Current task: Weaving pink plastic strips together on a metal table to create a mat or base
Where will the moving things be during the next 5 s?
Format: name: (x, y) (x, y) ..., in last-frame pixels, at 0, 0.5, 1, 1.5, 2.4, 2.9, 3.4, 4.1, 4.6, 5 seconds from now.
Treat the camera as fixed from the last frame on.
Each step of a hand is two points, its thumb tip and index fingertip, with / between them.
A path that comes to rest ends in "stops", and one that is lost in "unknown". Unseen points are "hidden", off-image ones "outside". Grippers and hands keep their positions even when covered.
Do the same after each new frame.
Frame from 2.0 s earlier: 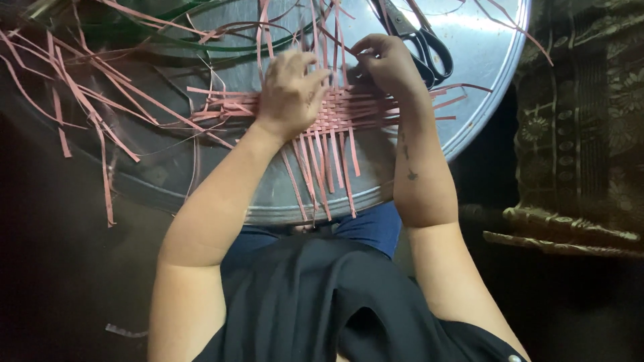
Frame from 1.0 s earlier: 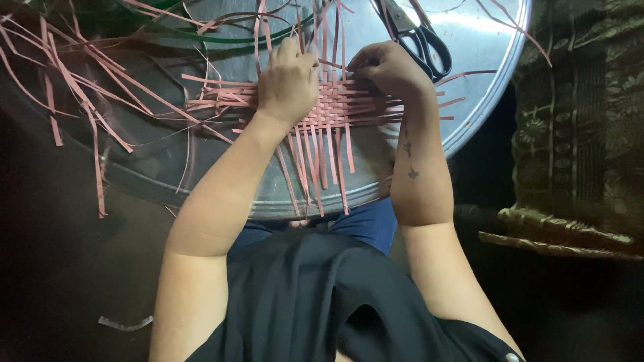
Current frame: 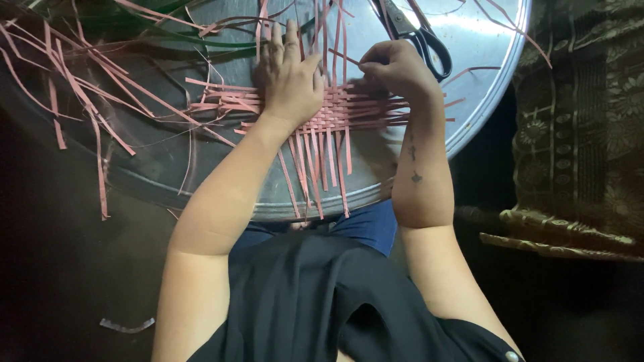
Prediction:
woven pink strip mat: (330, 109) (326, 110) (324, 109) (323, 108) (318, 111) stops
pink plastic strip: (356, 62) (346, 65) (341, 69) (347, 73) stops
left hand: (320, 75)/(320, 65) (311, 69)/(330, 60) (318, 65)/(317, 68) (302, 59)/(313, 43) (289, 64)/(302, 62) (289, 66)/(300, 62) (289, 72)/(300, 64) (290, 68)/(298, 68) (305, 69)/(305, 70) (302, 72)/(303, 70)
right hand: (362, 68)/(357, 68) (352, 71)/(347, 68) (349, 70)/(345, 71) (355, 75)/(353, 74) (356, 75)/(351, 73) (354, 75)/(352, 69) (350, 77)/(352, 71) (353, 74)/(346, 75) stops

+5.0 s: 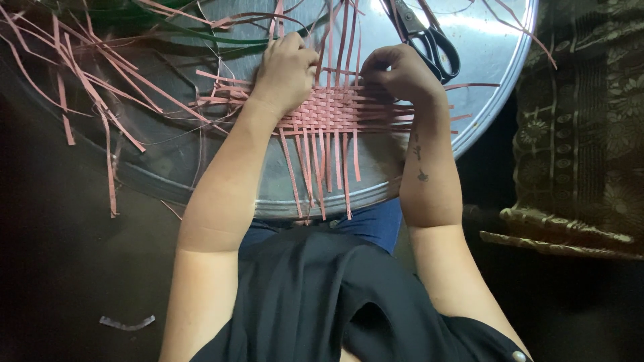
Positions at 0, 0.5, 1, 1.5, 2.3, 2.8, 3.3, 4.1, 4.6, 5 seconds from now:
woven pink strip mat: (327, 110) (330, 104) (333, 108) (332, 111) (323, 113) (315, 116) (317, 117) (323, 116) stops
pink plastic strip: (355, 73) (357, 66) (361, 70) (362, 72) (373, 77) (391, 80) (388, 85) (397, 84) (393, 78) (392, 81)
left hand: (313, 69)/(314, 67) (298, 55)/(308, 64) (312, 60)/(316, 61) (314, 66)/(313, 66) (308, 68)/(302, 77) (292, 75)/(289, 86) (303, 58)/(283, 77) (318, 61)/(307, 61) (321, 79)/(310, 62) (319, 67)/(313, 64)
right hand: (364, 76)/(361, 76) (367, 70)/(362, 70) (370, 73)/(366, 74) (374, 73)/(366, 74) (371, 40)/(370, 38) (324, 80)/(313, 67) (321, 85)/(311, 83) (329, 85)/(320, 83) (322, 84)/(319, 85) (320, 82)/(325, 89)

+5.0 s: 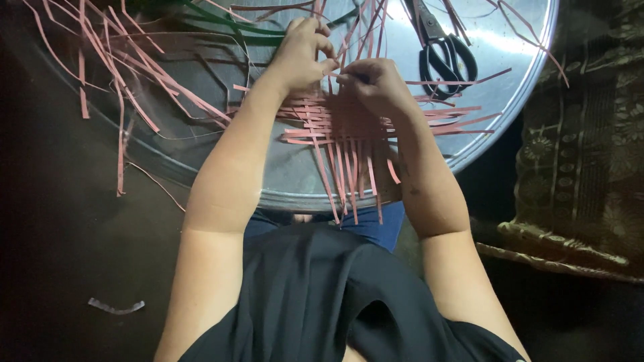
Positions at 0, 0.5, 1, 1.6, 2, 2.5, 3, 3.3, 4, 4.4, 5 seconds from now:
pink plastic strip: (411, 82) (411, 87) (411, 86) (410, 84) (412, 90) (414, 95) (413, 94) (412, 92) (402, 87) stops
left hand: (338, 63)/(332, 59) (329, 58)/(328, 61) (335, 43)/(338, 54) (333, 29)/(331, 54) (328, 31)/(330, 54) (330, 60)/(333, 57) (331, 59)/(317, 65) (306, 66)/(301, 76) (311, 62)/(308, 71) (321, 61)/(314, 28) (317, 65)/(325, 67)
right hand: (339, 78)/(343, 86) (340, 78)/(340, 84) (343, 77)/(343, 86) (343, 72)/(344, 82) (344, 68)/(348, 81) (342, 71)/(342, 79) (342, 72)/(341, 76) (341, 75)/(342, 69) (332, 76)/(330, 73) (337, 77)/(332, 78) (336, 76)/(335, 79)

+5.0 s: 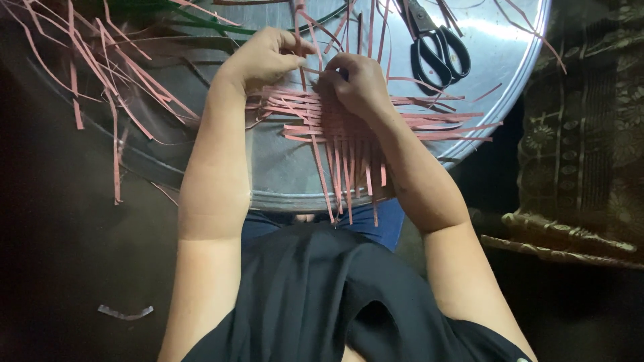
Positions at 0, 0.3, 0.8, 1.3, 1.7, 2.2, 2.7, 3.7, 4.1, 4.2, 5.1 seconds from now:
woven pink strip mat: (332, 117) (331, 116) (331, 116) (325, 115) (326, 117) (325, 117) (323, 114) (331, 81) (332, 78) (332, 78) (337, 86)
pink plastic strip: (399, 78) (397, 78) (396, 79) (336, 77) (338, 83) (333, 83) (326, 82) hidden hidden hidden hidden
left hand: (306, 61)/(314, 63) (315, 60)/(307, 69) (317, 69)/(318, 72) (307, 76)/(302, 76) (301, 79)/(293, 81) (254, 82)/(253, 87) (281, 91)/(277, 82) (327, 85)/(316, 46) (328, 88)/(315, 52) (328, 89)/(316, 55) (331, 83)/(316, 64)
right hand: (326, 71)/(326, 74) (325, 70)/(326, 73) (323, 70)/(326, 73) (327, 107)/(344, 78) (328, 129)/(350, 77) (335, 116)/(352, 78) (330, 121)/(353, 76) (335, 83)/(350, 48) (334, 84)/(349, 56) (334, 86)/(349, 61) (352, 81)/(361, 60)

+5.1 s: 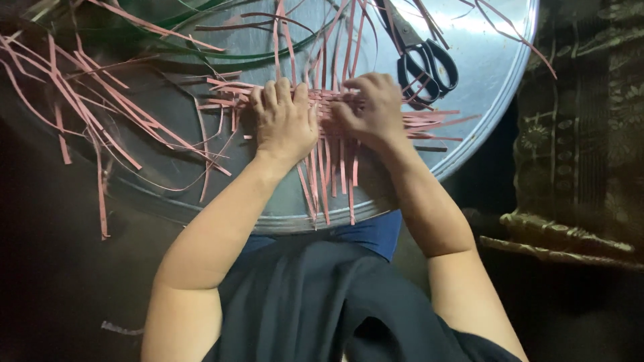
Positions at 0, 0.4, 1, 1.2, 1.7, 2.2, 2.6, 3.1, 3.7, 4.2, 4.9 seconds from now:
woven pink strip mat: (323, 112) (330, 117) (336, 118) (336, 117) (337, 119) (340, 120) (338, 115) (342, 121) stops
left hand: (316, 109)/(301, 92) (330, 115)/(323, 92) (337, 129)/(334, 94) (336, 129)/(334, 97) (334, 128)/(344, 105) (334, 130)/(343, 107) (341, 136)/(348, 113) (342, 135)/(348, 105) (343, 134)/(350, 107) stops
right hand: (337, 107)/(345, 86) (346, 132)/(358, 88) (346, 143)/(350, 87) (342, 142)/(348, 87) (350, 134)/(361, 78) (354, 146)/(366, 88) (351, 147)/(357, 91) (350, 147)/(352, 89) (347, 147)/(350, 90) (358, 153)/(358, 116) (365, 132)/(349, 110)

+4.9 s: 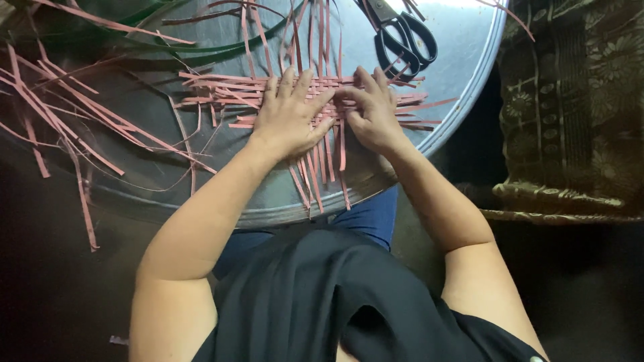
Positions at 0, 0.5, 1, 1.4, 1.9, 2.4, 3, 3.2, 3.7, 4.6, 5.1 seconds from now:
woven pink strip mat: (328, 108) (331, 105) (336, 104) (335, 101) (336, 103) (329, 109) (299, 114) (294, 119) (285, 126) (288, 121) (288, 117)
left hand: (335, 118)/(335, 86) (331, 123)/(332, 92) (337, 88)/(343, 76) (333, 87)/(341, 74) (334, 87)/(334, 80) (332, 79)/(337, 74) (299, 153)/(283, 146) (307, 171)/(284, 158) (302, 165)/(269, 160) (300, 162)/(268, 136) (289, 154)/(267, 141)
right hand: (352, 114)/(334, 93) (337, 133)/(344, 121) (336, 136)/(346, 121) (336, 134)/(345, 118) (335, 138)/(341, 125) (349, 91)/(345, 70) (335, 100)/(335, 80) (292, 96)/(282, 83) (278, 123)/(249, 94) (263, 115)/(257, 89) (274, 93)/(260, 84)

